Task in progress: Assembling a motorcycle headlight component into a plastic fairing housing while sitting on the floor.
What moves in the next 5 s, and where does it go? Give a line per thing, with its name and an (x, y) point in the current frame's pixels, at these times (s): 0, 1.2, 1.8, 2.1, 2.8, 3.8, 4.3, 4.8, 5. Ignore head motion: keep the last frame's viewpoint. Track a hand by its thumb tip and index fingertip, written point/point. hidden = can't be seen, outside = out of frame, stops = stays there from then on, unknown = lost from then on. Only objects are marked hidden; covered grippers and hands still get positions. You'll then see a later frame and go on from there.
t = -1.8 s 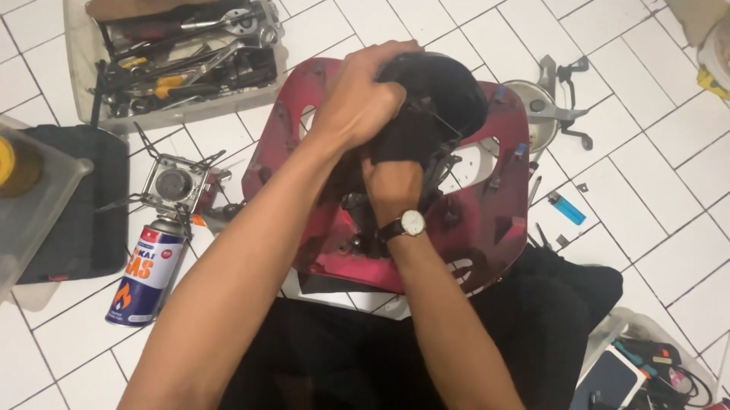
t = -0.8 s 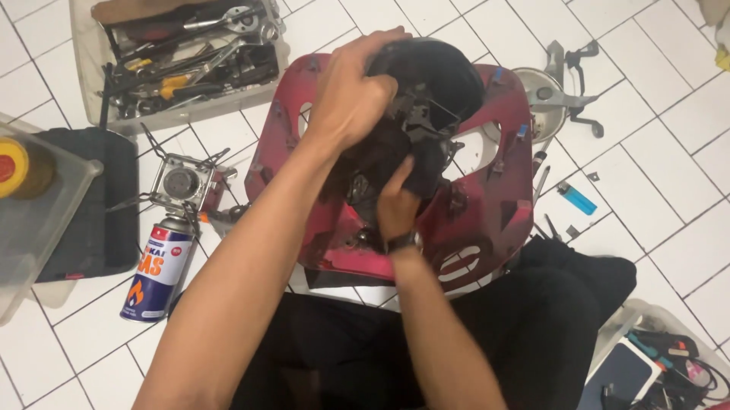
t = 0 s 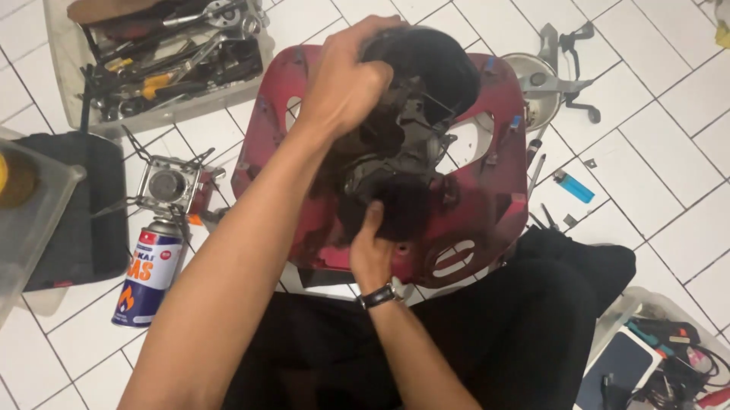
oval motorcycle headlight with black back: (405, 102) (407, 100) (384, 133) (394, 176) (382, 207) (315, 236) stops
black cloth: (399, 207) (411, 138) hidden hidden (458, 324) (352, 168) (321, 229) (320, 229) (325, 246)
small clear turn signal lamp: (217, 219) (217, 219) (217, 219) (217, 219) (217, 219) (264, 251) (264, 248) (261, 214) (264, 216)
left hand: (384, 71)/(402, 21) (397, 86)/(407, 31) (429, 166)/(457, 113) (438, 231)/(476, 201) (451, 281)/(456, 218) (274, 255)/(245, 217) (283, 267)/(261, 206) (221, 227)/(251, 210) (235, 220)/(258, 209)
right hand: (383, 197)/(388, 186) (375, 167)/(379, 149) (394, 158)/(389, 136) (398, 187)/(425, 160) (474, 313)/(467, 304) (389, 159)/(354, 137) (303, 235)/(305, 227) (312, 219)/(322, 215) (308, 269)/(305, 254)

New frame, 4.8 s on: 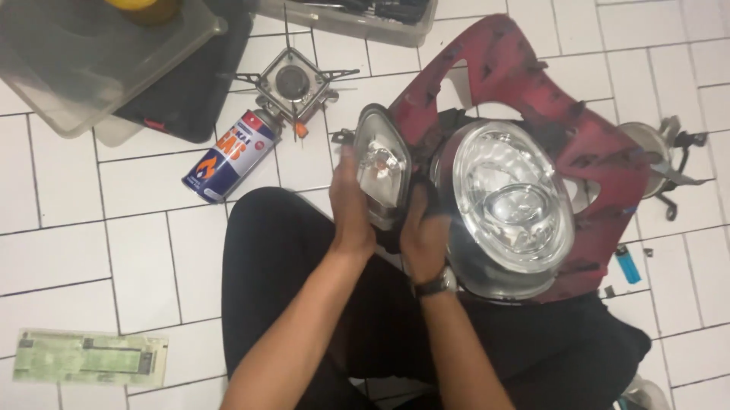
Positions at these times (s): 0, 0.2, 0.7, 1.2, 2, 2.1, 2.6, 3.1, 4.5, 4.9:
black cloth: (417, 205) (433, 224) (460, 170) (471, 150) (456, 181) (458, 170) (458, 189) (474, 149) (427, 219) (433, 197)
small clear turn signal lamp: (381, 165) (391, 169) (408, 181) (428, 189) (429, 167) (428, 159) (422, 194) (428, 172) (387, 164) (386, 171)
left hand: (343, 159)/(361, 156) (361, 159)/(374, 158) (405, 184)/(407, 174) (446, 221)/(424, 173) (434, 212)/(422, 161) (439, 213)/(423, 163) (436, 207)/(418, 157) (440, 196)/(420, 146) (359, 143)/(380, 138) (359, 144)/(382, 143)
right hand: (424, 193)/(418, 193) (408, 237)/(405, 221) (445, 200)/(443, 171) (455, 192)/(448, 160) (439, 214)/(481, 186) (442, 207)/(476, 178) (457, 208)/(468, 176) (463, 163)/(473, 144) (446, 236)/(424, 218) (422, 194)/(415, 187)

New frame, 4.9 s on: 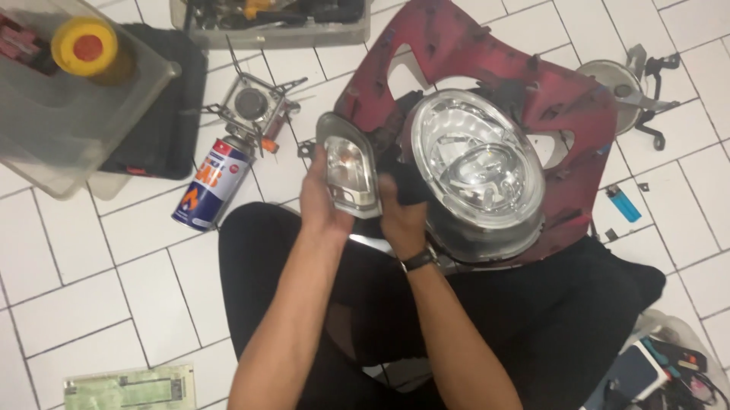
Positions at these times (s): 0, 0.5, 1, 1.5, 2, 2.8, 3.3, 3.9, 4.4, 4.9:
black cloth: (401, 182) (399, 184) (408, 131) (393, 153) (413, 106) (422, 63) (450, 138) (472, 90) (374, 186) (367, 162)
small clear turn signal lamp: (348, 166) (344, 162) (352, 172) (349, 166) (370, 167) (368, 153) (324, 147) (304, 158) (321, 145) (326, 140)
left hand: (319, 146)/(342, 141) (317, 145)/(339, 139) (324, 149)/(338, 141) (332, 141)/(345, 136) (388, 168)/(368, 135) (378, 155)/(360, 124) (352, 160)/(321, 124) (439, 207)/(439, 145) (357, 188)/(288, 116) (350, 182)/(296, 121)
right hand: (390, 182)/(383, 176) (386, 190)/(383, 178) (403, 160)/(412, 151) (389, 161)/(407, 153) (413, 152)/(406, 126) (453, 88)/(439, 78) (508, 132)/(461, 109) (520, 83)/(493, 89) (387, 183)/(387, 194) (360, 174)/(365, 183)

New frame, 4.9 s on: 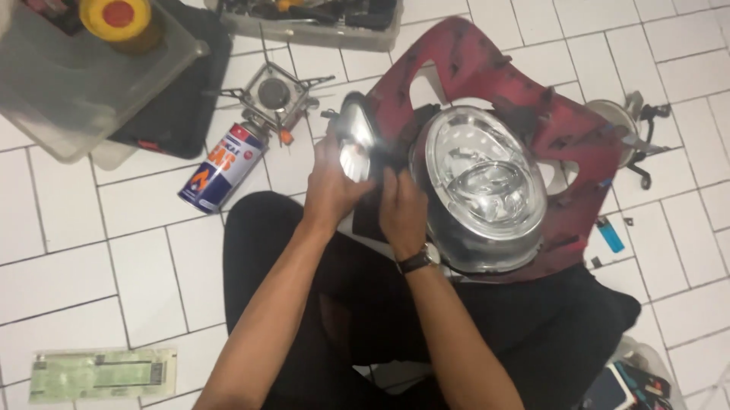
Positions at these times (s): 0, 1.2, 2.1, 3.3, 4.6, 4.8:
black cloth: (390, 169) (432, 213) (371, 186) (409, 167) (405, 148) (395, 179)
small clear turn signal lamp: (355, 142) (403, 171) (360, 158) (356, 160) (370, 175) (364, 173)
left hand: (371, 186)/(327, 122) (403, 198)/(386, 146) (341, 170)/(364, 166) (346, 175)/(358, 158) (365, 202)/(367, 164) (364, 195)/(358, 165)
right hand: (383, 179)/(386, 189) (484, 181)/(443, 170) (367, 205)/(359, 184) (412, 188)/(414, 178) (398, 160)/(390, 163) (400, 186)/(393, 181)

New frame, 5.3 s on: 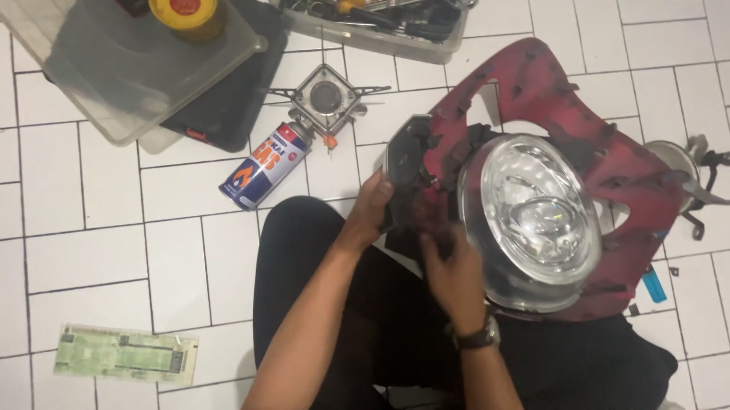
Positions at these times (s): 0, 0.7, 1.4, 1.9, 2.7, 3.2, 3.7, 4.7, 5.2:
black cloth: (408, 241) hidden hidden hidden hidden hidden hidden hidden (436, 260)
small clear turn signal lamp: (405, 169) (422, 174) (421, 177) (430, 170) (413, 169) (416, 167) (412, 167) (418, 167) (416, 174)
left hand: (390, 183)/(408, 165) (401, 189)/(423, 165) (426, 196)/(413, 161) (426, 199)/(419, 166) (410, 178)/(414, 161) (386, 174)/(433, 172) (380, 176)/(429, 165) (388, 177)/(426, 167) (390, 172)/(429, 177)
right hand: (436, 229)/(451, 222) (431, 154)/(436, 135) (372, 101)/(368, 95) (373, 109)/(365, 103) (420, 56)/(421, 53) (431, 140)/(423, 122) (425, 148)/(412, 126) (411, 148)/(411, 127) (421, 267)/(418, 251)

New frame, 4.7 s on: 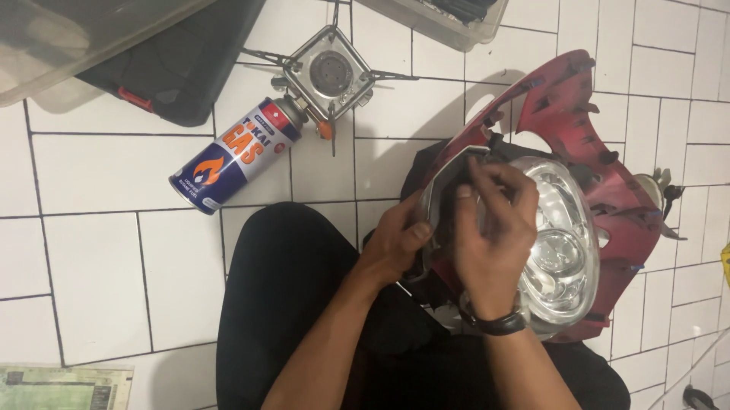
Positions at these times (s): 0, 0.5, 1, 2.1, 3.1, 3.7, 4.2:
black cloth: hidden (433, 298) (481, 317) (493, 166) (517, 191) (450, 196) (448, 191)
small clear turn signal lamp: (448, 205) (435, 205) (437, 203) (439, 209) (430, 208) (417, 204) (421, 205)
left hand: (426, 226)/(443, 195) (413, 204)/(440, 205) (417, 210)/(442, 204) (427, 214)/(438, 226) (402, 199)/(436, 221) (403, 197)/(426, 212) (413, 203)/(426, 208)
right hand: (459, 193)/(466, 166) (414, 303)/(413, 284) (506, 327)/(512, 313) (476, 161)/(485, 143) (530, 173)/(543, 155) (454, 215)/(462, 179) (458, 220)/(443, 185)

